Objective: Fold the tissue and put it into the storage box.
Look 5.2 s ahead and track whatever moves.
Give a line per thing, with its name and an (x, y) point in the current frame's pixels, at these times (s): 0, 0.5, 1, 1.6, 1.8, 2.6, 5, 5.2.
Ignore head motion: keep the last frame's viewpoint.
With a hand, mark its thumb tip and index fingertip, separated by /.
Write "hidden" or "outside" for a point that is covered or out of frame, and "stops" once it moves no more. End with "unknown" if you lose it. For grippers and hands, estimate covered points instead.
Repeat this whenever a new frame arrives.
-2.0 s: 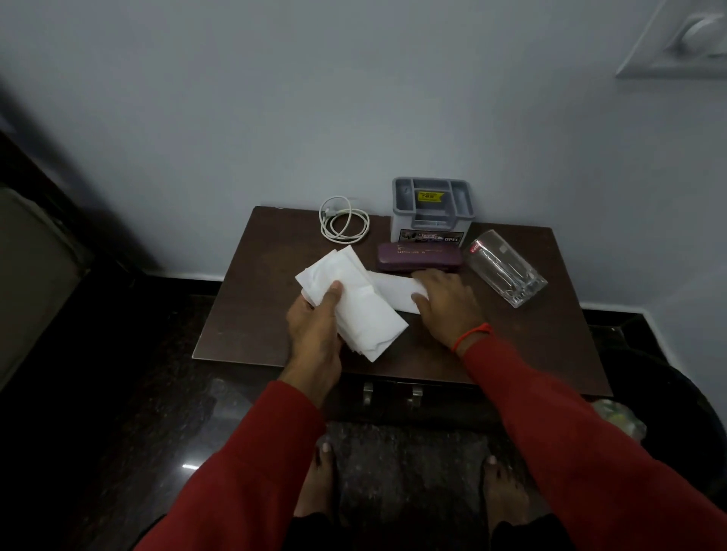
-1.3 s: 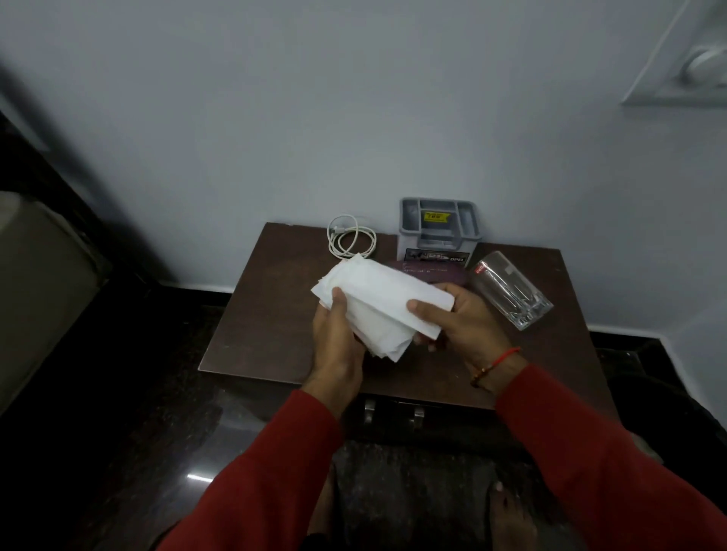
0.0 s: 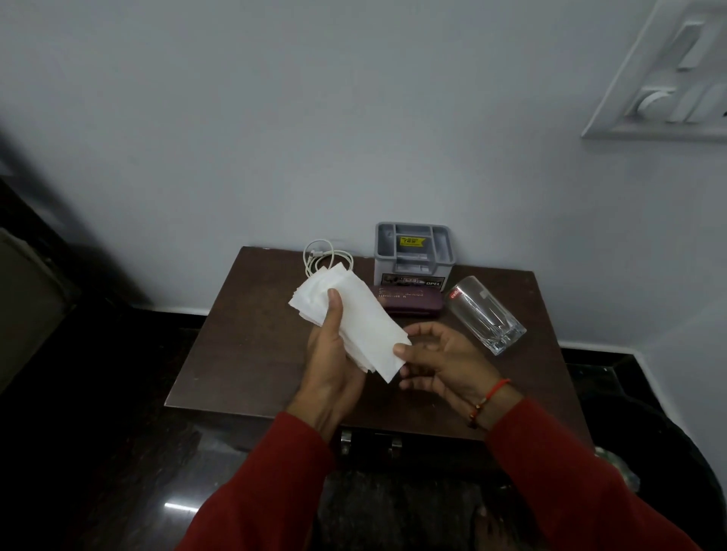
stack of white tissues: (338, 323) (358, 329) (359, 318) (367, 324) (367, 325) (375, 326) stops
folded white tissue: (368, 325) (388, 307) (471, 242) (466, 225) (462, 227) (448, 237) (426, 247) (426, 247)
left hand: (335, 293)/(359, 294) (336, 297)/(348, 290) (331, 298)/(347, 292) (340, 302)/(351, 301) (340, 303)/(351, 302) (351, 304)/(360, 303) (351, 299)/(364, 301) (348, 299)/(362, 300)
right hand: (393, 351)/(399, 338) (431, 313)/(429, 311) (499, 252)/(503, 243) (499, 213)/(489, 191) (492, 210)/(486, 187) (450, 212)/(453, 196) (403, 223)/(397, 206) (427, 242)/(418, 209)

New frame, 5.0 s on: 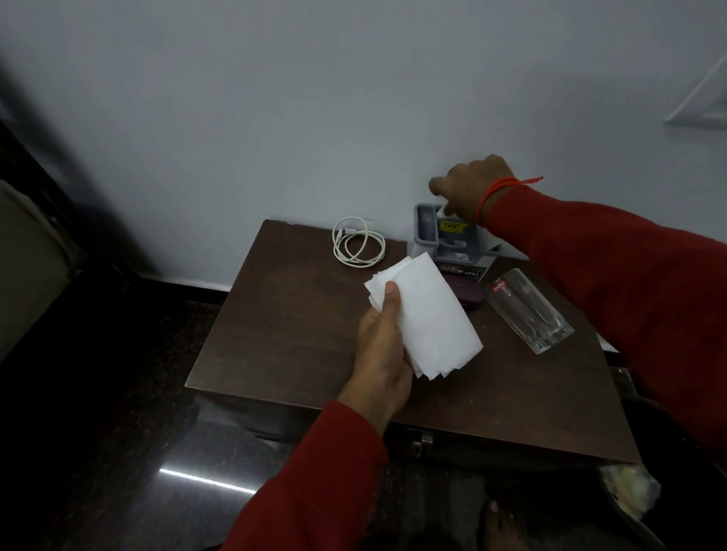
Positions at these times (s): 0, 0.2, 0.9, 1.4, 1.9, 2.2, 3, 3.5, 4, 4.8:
stack of white tissues: (427, 316) (425, 316) (427, 317) (428, 318) (428, 318) (430, 318) (461, 228) (455, 195) (413, 258) (405, 278)
folded white tissue: (448, 211) (460, 208) (466, 197) (466, 199) (459, 202) (457, 202) (462, 194) stops
left hand: (397, 285)/(407, 288) (393, 285)/(405, 287) (396, 286)/(408, 289) (397, 287)/(410, 290) (398, 286)/(409, 288) (400, 287)/(410, 289) (388, 282)/(392, 277) (374, 276)/(398, 277) (380, 272)/(400, 275) (361, 291)/(375, 281)
right hand: (448, 206)/(441, 187) (475, 229)/(466, 192) (491, 172)/(470, 171) (496, 173)/(469, 176) (464, 189)/(452, 174) (466, 197)/(464, 189) (480, 221)/(484, 204) (470, 186)/(473, 175) (438, 244)/(426, 233) (440, 260)/(433, 250)

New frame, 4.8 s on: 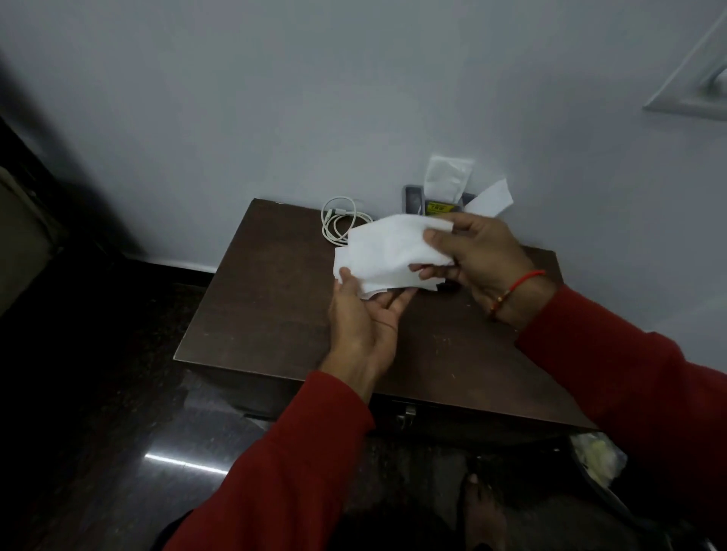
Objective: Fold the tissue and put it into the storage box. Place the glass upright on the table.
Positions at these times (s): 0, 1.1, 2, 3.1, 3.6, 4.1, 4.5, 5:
stack of white tissues: (392, 252) (413, 263) (437, 192) (426, 193) stops
clear drinking glass: (509, 290) (509, 290) (509, 290) (509, 290) (509, 290) (504, 280) (550, 274) (528, 246)
left hand: (349, 267)/(363, 258) (382, 262)/(378, 251) (362, 270)/(370, 262) (370, 271)/(379, 265) (394, 277)/(404, 272) (457, 283)/(462, 280) (468, 284)/(471, 281) (455, 283)/(461, 279)
right hand: (427, 235)/(419, 227) (436, 258)/(430, 234) (458, 182)/(445, 173) (447, 170)/(446, 170) (538, 261)/(535, 252) (484, 295)/(510, 258) (525, 283)/(571, 246) (504, 254)/(553, 220)

